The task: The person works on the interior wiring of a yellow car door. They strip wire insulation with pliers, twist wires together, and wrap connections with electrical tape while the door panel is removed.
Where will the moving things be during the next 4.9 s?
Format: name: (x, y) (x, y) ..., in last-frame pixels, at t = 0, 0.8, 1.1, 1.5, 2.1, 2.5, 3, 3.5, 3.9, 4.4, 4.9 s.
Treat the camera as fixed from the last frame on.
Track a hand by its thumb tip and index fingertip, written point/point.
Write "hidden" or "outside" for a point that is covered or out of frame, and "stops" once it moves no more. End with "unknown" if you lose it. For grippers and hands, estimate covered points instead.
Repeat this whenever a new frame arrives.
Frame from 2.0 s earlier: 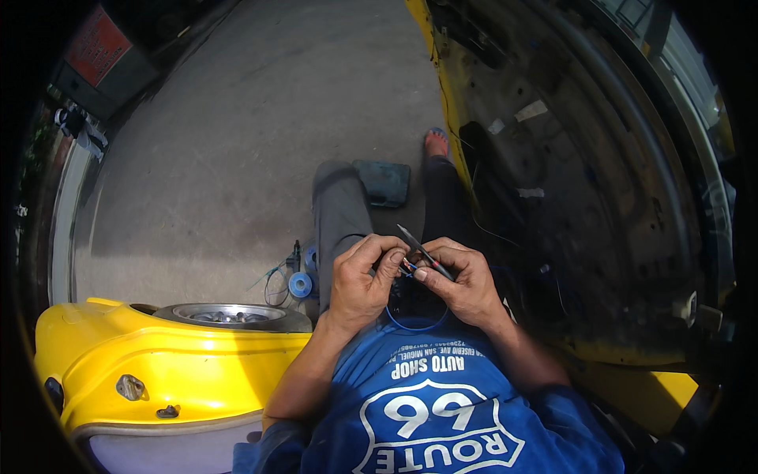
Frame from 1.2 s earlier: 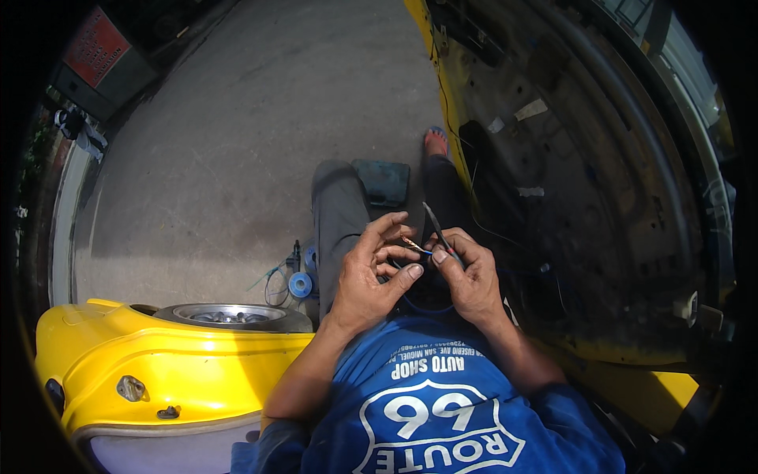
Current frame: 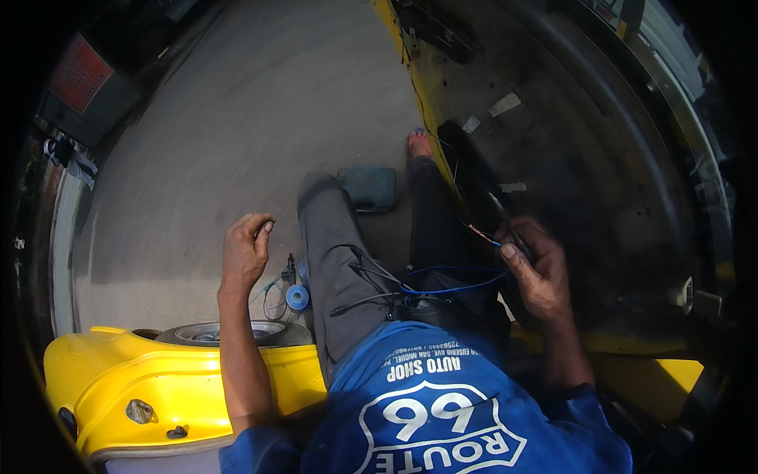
needle-nose pliers: (512, 230) (439, 233) (430, 234) (438, 209) (459, 239) (453, 205) (405, 175) (430, 172) (412, 202) (409, 200) (406, 209)
blue wire: (452, 288) (407, 303) (409, 274) (392, 163) (413, 190) (400, 220) (381, 271) (406, 245) (372, 196) (388, 200) (389, 204)
left hand: (274, 231)/(273, 221) (425, 268)/(436, 280) (409, 269)/(413, 277) (390, 67)/(381, 69) (405, 95)/(407, 104) (367, 174)/(368, 173) (385, 189)/(393, 195) (384, 192)/(382, 193) (384, 184)/(382, 182) (390, 194)/(389, 188) (385, 204)/(386, 199)
right hand: (497, 247)/(494, 248) (427, 262)/(423, 253) (421, 246)/(426, 243) (435, 221)/(439, 219) (452, 246)/(453, 242) (449, 212)/(451, 222) (394, 190)/(398, 186) (417, 184)/(417, 175) (408, 227)/(400, 199) (406, 217)/(407, 216) (395, 215)/(404, 225)

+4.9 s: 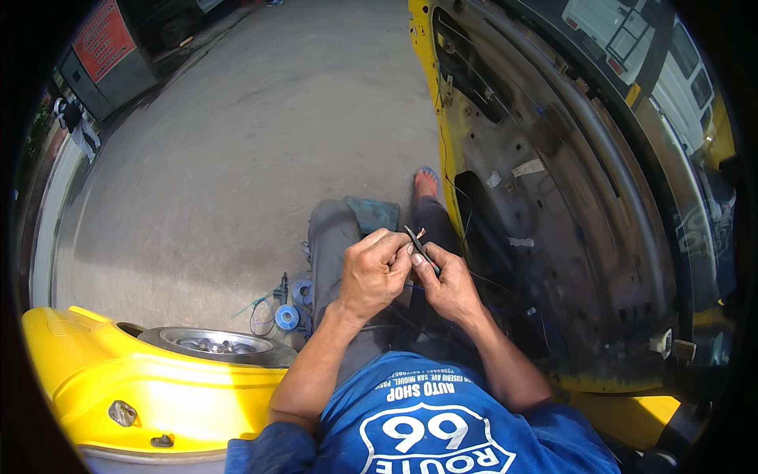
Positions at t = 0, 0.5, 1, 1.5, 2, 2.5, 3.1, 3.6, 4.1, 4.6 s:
needle-nose pliers: (423, 251) (412, 254) (415, 258) (415, 256) (417, 252) (427, 235) (434, 250) (423, 272) (424, 273) (436, 260)
blue wire: (411, 246) (382, 256) (395, 287) (397, 285) (397, 285) (412, 283) (414, 286) (398, 274) (396, 275) (390, 289)
left hand: (407, 246)/(409, 241) (398, 246)/(398, 242) (389, 246)/(388, 241) (394, 249)/(390, 247) (394, 246)/(391, 245) (390, 256)/(389, 254) (403, 267)/(403, 261) (410, 270)/(408, 266) (411, 272)/(410, 268) (406, 266)/(405, 273)
right hand: (412, 256)/(417, 266) (402, 267)/(401, 264) (409, 275)/(407, 262) (417, 269)/(413, 263) (424, 263)/(420, 254) (418, 247)/(418, 237) (425, 263)/(422, 258) (423, 288)/(415, 272) (421, 284)/(428, 285) (421, 274)/(417, 250)

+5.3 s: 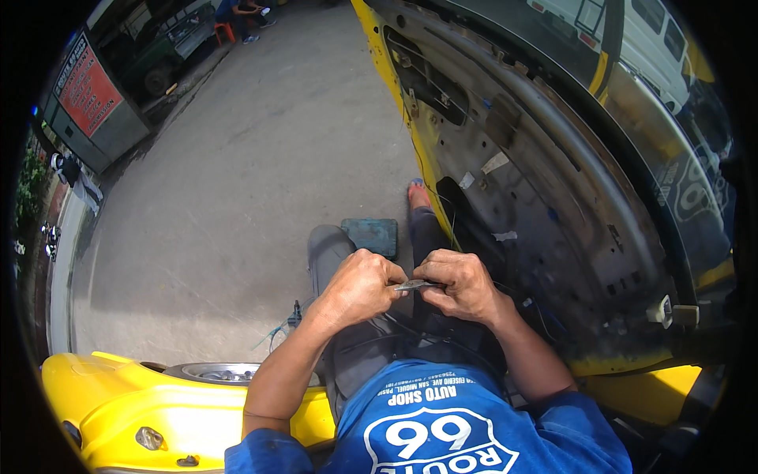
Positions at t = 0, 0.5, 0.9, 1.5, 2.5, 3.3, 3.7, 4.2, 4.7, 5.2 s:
needle-nose pliers: (423, 284) (482, 283) hidden hidden hidden hidden hidden hidden hidden hidden
blue wire: (397, 290) (430, 278) (420, 276) (429, 256) (432, 204) (430, 208) (428, 207) (428, 209) (421, 207) (407, 206)
thin green wire: hidden hidden hidden hidden (410, 111) (399, 93) (399, 99) (399, 100) (390, 110) (383, 108)
left hand: (402, 291)/(397, 288) (400, 277)/(397, 278) (327, 161)/(328, 155) (367, 142)/(368, 142) (405, 128)/(409, 129) (390, 123)/(395, 122) (387, 121)/(392, 119) (389, 119)/(392, 122) (379, 111)/(384, 117) (375, 108)/(379, 114)
right hand: (426, 287)/(417, 276) (468, 291)/(468, 290) (522, 416)/(521, 413) (520, 404)/(520, 402) (416, 130)/(416, 124) (397, 116)/(401, 111) (396, 120)/(399, 117) (397, 125)/(399, 122) (390, 113)/(381, 101) (382, 110)/(383, 105)

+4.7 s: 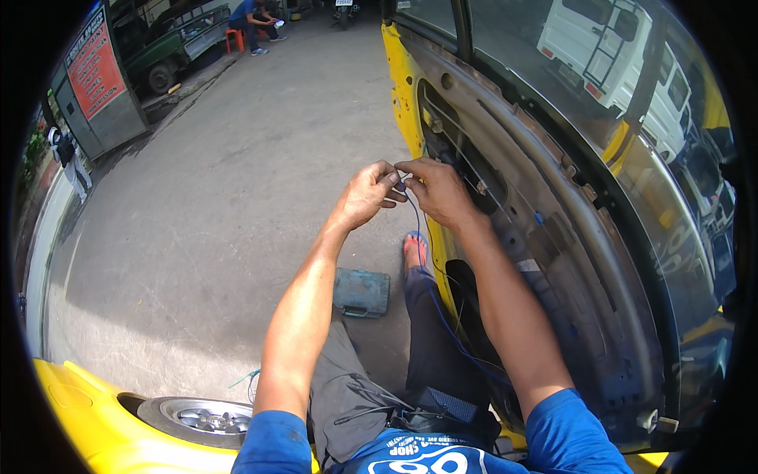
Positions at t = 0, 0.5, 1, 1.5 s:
blue wire: (430, 288) (415, 284) (423, 282) (427, 284)
right hand: (409, 180)/(400, 165) (401, 176)/(402, 168) (410, 162)/(408, 168) (413, 172)/(411, 163)

